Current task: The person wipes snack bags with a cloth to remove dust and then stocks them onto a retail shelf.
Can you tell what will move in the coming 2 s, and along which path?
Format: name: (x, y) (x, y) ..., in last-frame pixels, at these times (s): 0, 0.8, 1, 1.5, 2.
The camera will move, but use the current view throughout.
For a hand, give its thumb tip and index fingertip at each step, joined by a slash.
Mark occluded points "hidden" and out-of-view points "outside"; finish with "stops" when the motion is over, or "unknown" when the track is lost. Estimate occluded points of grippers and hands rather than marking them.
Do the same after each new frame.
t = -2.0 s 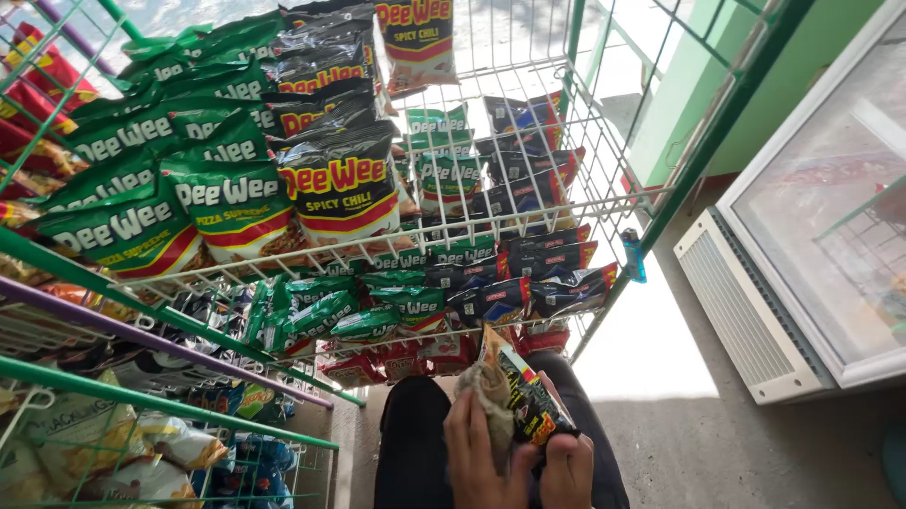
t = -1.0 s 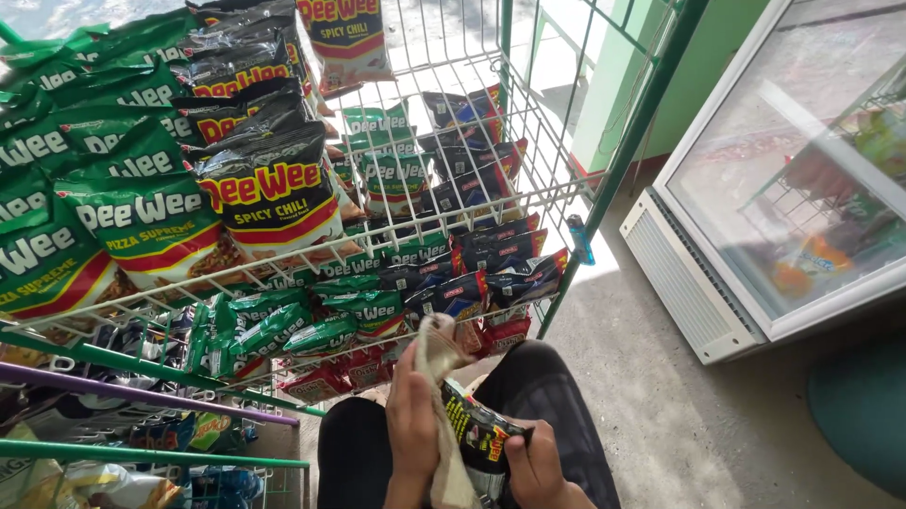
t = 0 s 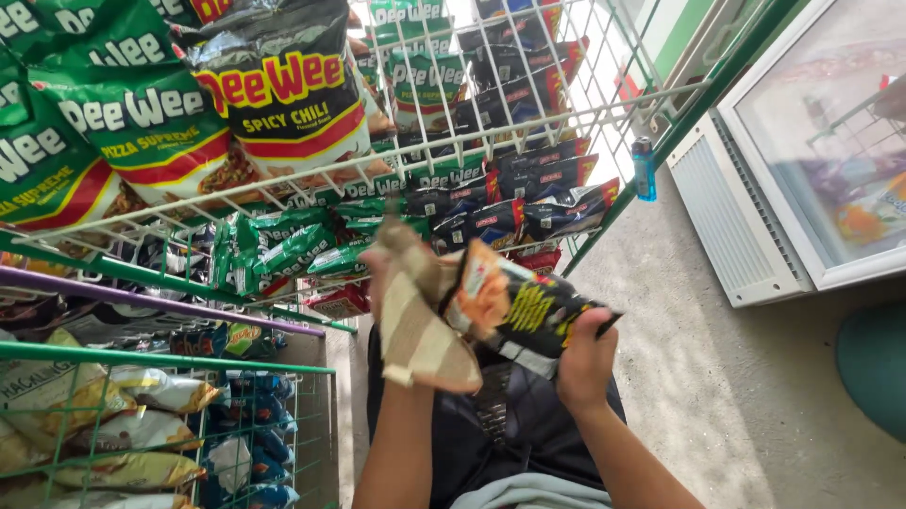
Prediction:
beige striped cloth: (422, 318) (450, 345) (485, 335) (479, 312) (477, 303)
black PeeWee Spicy Chili bag: (521, 308) (503, 342) (519, 329) (541, 313) (546, 292)
left hand: (445, 300)/(455, 260) (417, 270)/(454, 260) (451, 294)/(444, 261) (501, 327)/(438, 271) (540, 364)/(481, 304)
right hand: (601, 313)/(556, 300) (558, 377)/(516, 315) (575, 354)/(527, 301) (616, 331)/(560, 295) (629, 318)/(579, 296)

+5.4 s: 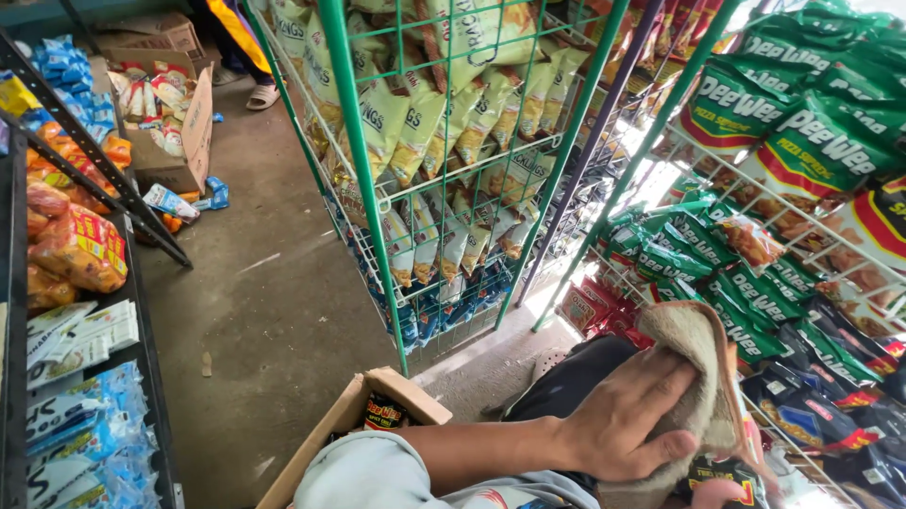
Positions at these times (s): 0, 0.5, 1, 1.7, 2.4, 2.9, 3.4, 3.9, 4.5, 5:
beige striped cloth: (687, 375) (702, 383) (753, 451) (699, 482) (667, 444) (660, 446) (759, 507) (671, 409) outside outside
black PeeWee Spicy Chili bag: hidden hidden (790, 454) outside (711, 471) (731, 484) (745, 425) (709, 455) outside outside
left hand: (693, 447)/(685, 370) (714, 445)/(716, 379) outside/(755, 466) (740, 462)/(729, 434) (709, 384)/(713, 351) (689, 468)/(717, 423) (687, 506)/(756, 483) (684, 376)/(682, 351) outside outside

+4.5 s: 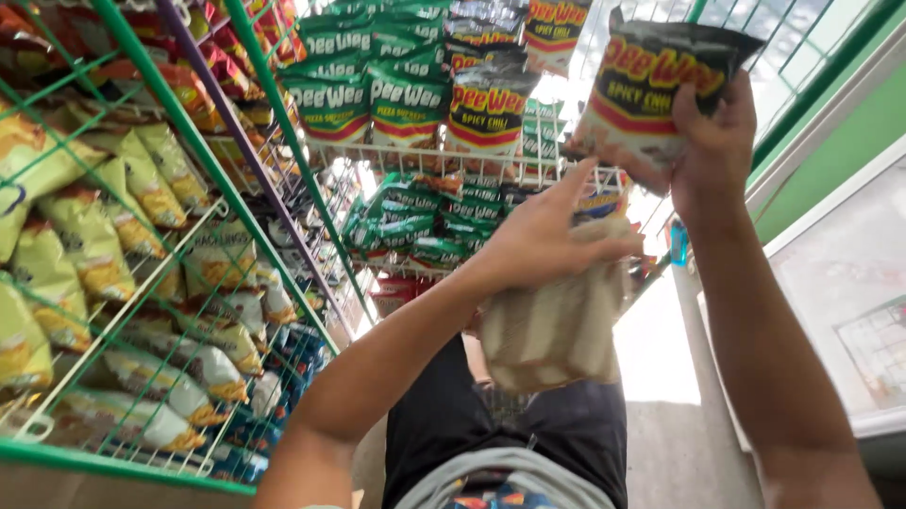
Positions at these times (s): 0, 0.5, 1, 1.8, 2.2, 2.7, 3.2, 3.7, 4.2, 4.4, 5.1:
beige striped cloth: (555, 314) (620, 173) (616, 174) (614, 169) (613, 148) (527, 261) outside outside outside outside (383, 375)
black PeeWee Spicy Chili bag: (654, 102) (612, 8) (585, 22) (580, 33) (556, 41) (556, 41) hidden hidden hidden hidden hidden
black PeeWee Spicy Chili bag: hidden hidden hidden hidden hidden hidden hidden hidden outside outside (468, 317)
left hand: (627, 250)/(587, 152) (640, 111)/(602, 80) (620, 117)/(589, 96) (624, 110)/(561, 74) (634, 74)/(593, 73) (516, 219)/(503, 205) outside outside outside outside (353, 370)/(338, 339)
right hand: (680, 92)/(692, 69) outside (610, 19)/(619, 6) (599, 37)/(618, 29) (620, 38)/(638, 24) (619, 80)/(625, 67) (296, 351)/(279, 344) outside outside outside (490, 342)/(484, 335)

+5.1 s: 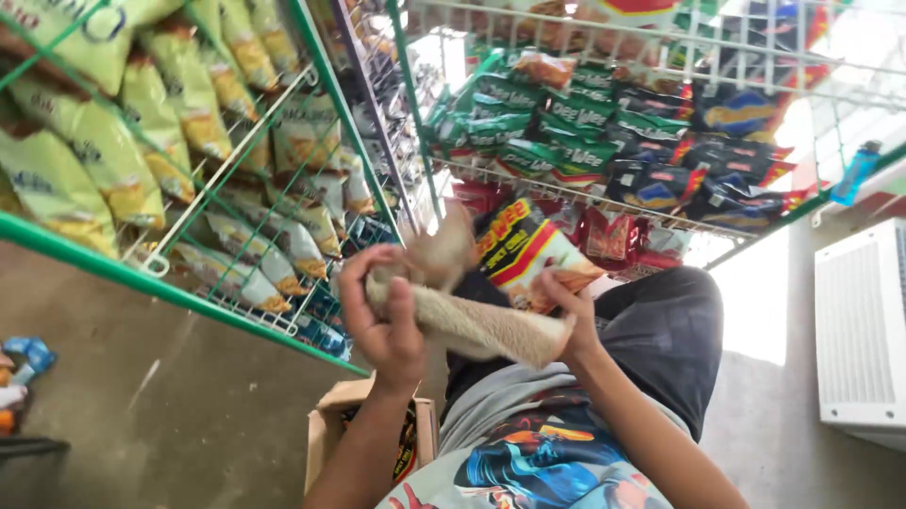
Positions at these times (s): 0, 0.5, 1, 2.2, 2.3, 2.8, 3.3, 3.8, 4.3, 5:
beige striped cloth: (460, 304) (470, 283) (491, 245) (490, 306) (507, 267) (503, 258) (545, 310) (512, 302) (524, 278) (562, 310)
black PeeWee Spicy Chili bag: (531, 254) (507, 274) (502, 262) (520, 289) (543, 282) (522, 280) (561, 263) (539, 285) (539, 293) (577, 268)
left hand: (434, 295)/(421, 261) (473, 245)/(452, 202) (489, 248)/(474, 197) (461, 236)/(479, 242) (508, 276)/(497, 243) (509, 289)/(501, 233) (558, 364)/(543, 294) (505, 281)/(491, 232) (540, 327)/(530, 262) (561, 369)/(560, 302)
right hand: (548, 283)/(543, 275) (508, 299)/(521, 251) (521, 312)/(504, 287) (524, 318)/(533, 265) (555, 304)/(554, 257) (543, 317)/(530, 322) (571, 302)/(559, 294) (534, 336)/(549, 269) (536, 314)/(540, 266) (603, 308)/(573, 252)

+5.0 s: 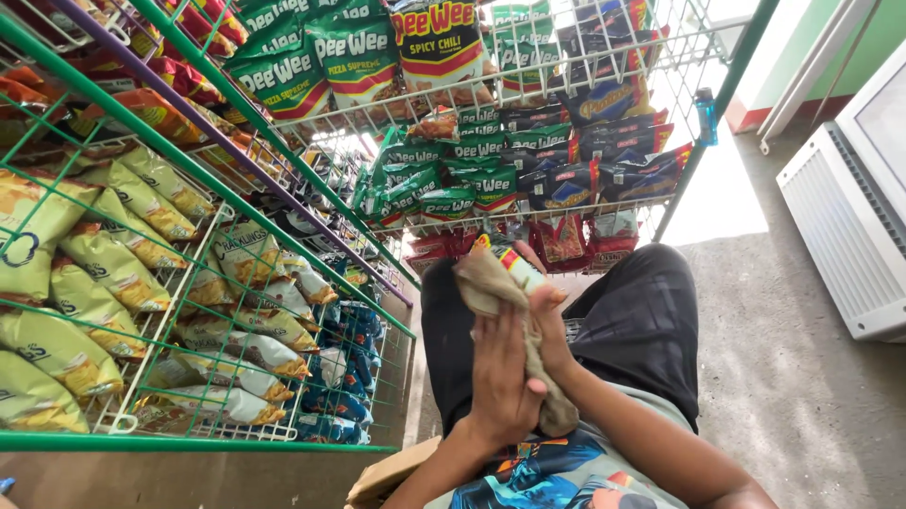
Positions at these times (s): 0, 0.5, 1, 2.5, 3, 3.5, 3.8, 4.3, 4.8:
beige striped cloth: (510, 311) (466, 345) (460, 334) hidden hidden (555, 336) (489, 350) (484, 376) (512, 369)
black PeeWee Spicy Chili bag: (512, 266) (481, 341) (483, 335) (525, 288) (521, 321) (578, 290) (527, 324) (535, 336) (539, 353)
left hand: (528, 368)/(508, 304) (450, 308)/(454, 292) (434, 310)/(442, 291) unknown
right hand: (544, 294)/(508, 251) (478, 351)/(470, 337) (488, 341)/(468, 307) (539, 348)/(546, 278) (553, 357)/(529, 306) (590, 331)/(586, 270) (558, 354)/(531, 297) (584, 347)/(543, 299) (521, 356)/(522, 330)

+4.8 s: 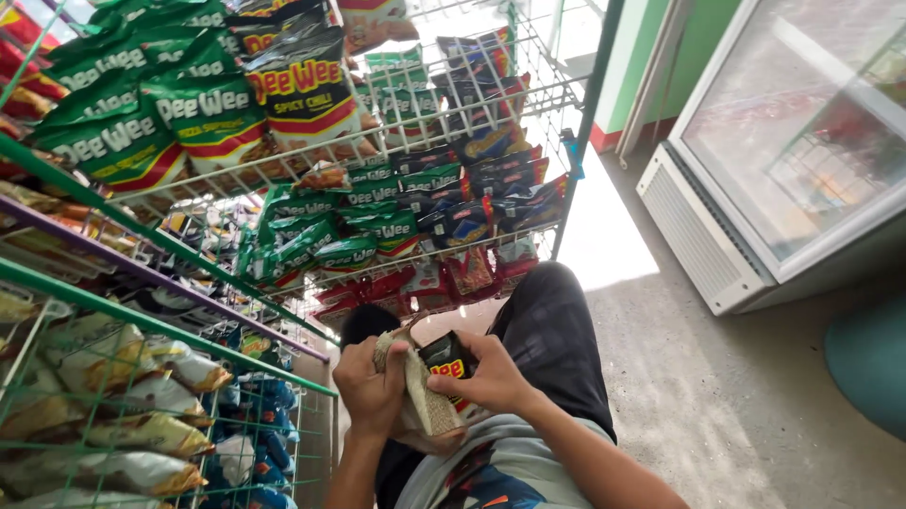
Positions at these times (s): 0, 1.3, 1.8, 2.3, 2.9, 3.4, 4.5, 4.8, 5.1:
beige striped cloth: (422, 396) (444, 380) (414, 403) (442, 336) (437, 369) (433, 335) (403, 338) (424, 401) (453, 398)
black PeeWee Spicy Chili bag: (447, 376) (471, 356) (452, 375) (489, 321) (473, 371) (497, 337) (457, 370) (457, 390) (476, 366)
left hand: (409, 341)/(388, 353) (445, 375)/(405, 328) (388, 331)/(410, 326) (477, 386)/(454, 333) (409, 320)/(413, 304) (472, 391)/(446, 327) (429, 396)/(388, 333) (367, 337)/(418, 326) (432, 380)/(425, 339)
right hand: (429, 382)/(430, 356) (485, 343)/(466, 314) (464, 361)/(446, 330) (494, 328)/(473, 325) (478, 365)/(476, 339) (495, 332)/(489, 341) (464, 361)/(449, 335) (462, 385)/(465, 354) (486, 354)/(473, 334)

